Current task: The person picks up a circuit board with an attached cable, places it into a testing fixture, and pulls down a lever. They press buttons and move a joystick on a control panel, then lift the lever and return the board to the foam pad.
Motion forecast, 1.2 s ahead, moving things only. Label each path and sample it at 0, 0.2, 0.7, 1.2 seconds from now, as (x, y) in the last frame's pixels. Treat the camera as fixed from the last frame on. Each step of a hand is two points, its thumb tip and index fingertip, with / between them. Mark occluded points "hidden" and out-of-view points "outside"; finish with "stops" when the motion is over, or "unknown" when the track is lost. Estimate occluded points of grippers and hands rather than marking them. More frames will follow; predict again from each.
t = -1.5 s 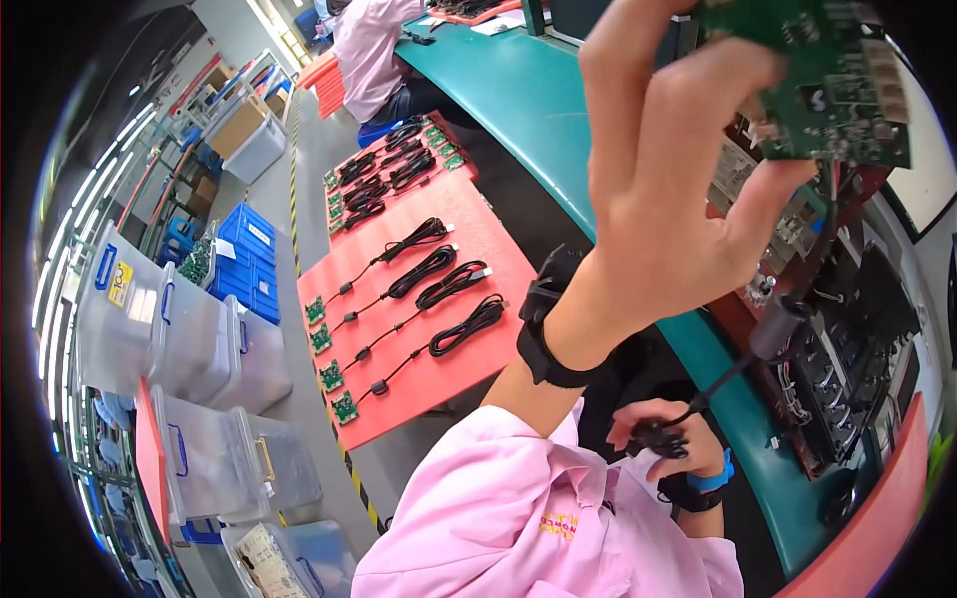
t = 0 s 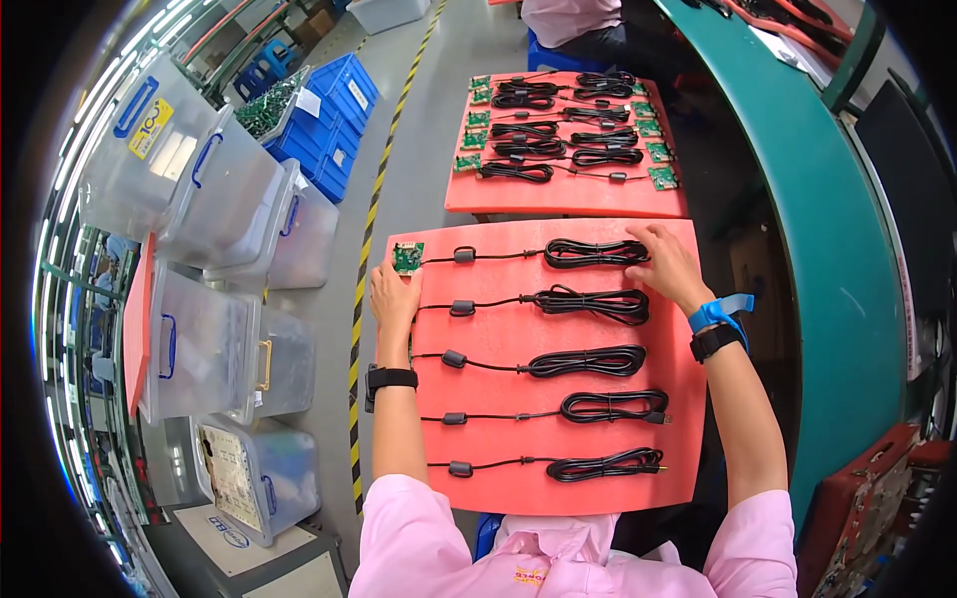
green circuit board with coiled black cable: (408, 257) (412, 256) (427, 273) hidden
left hand: (420, 271)/(392, 262) (421, 269)/(394, 262) (450, 371)/(438, 367) outside
right hand: (633, 265)/(636, 235) (635, 273)/(630, 237) (702, 401)/(715, 388) outside

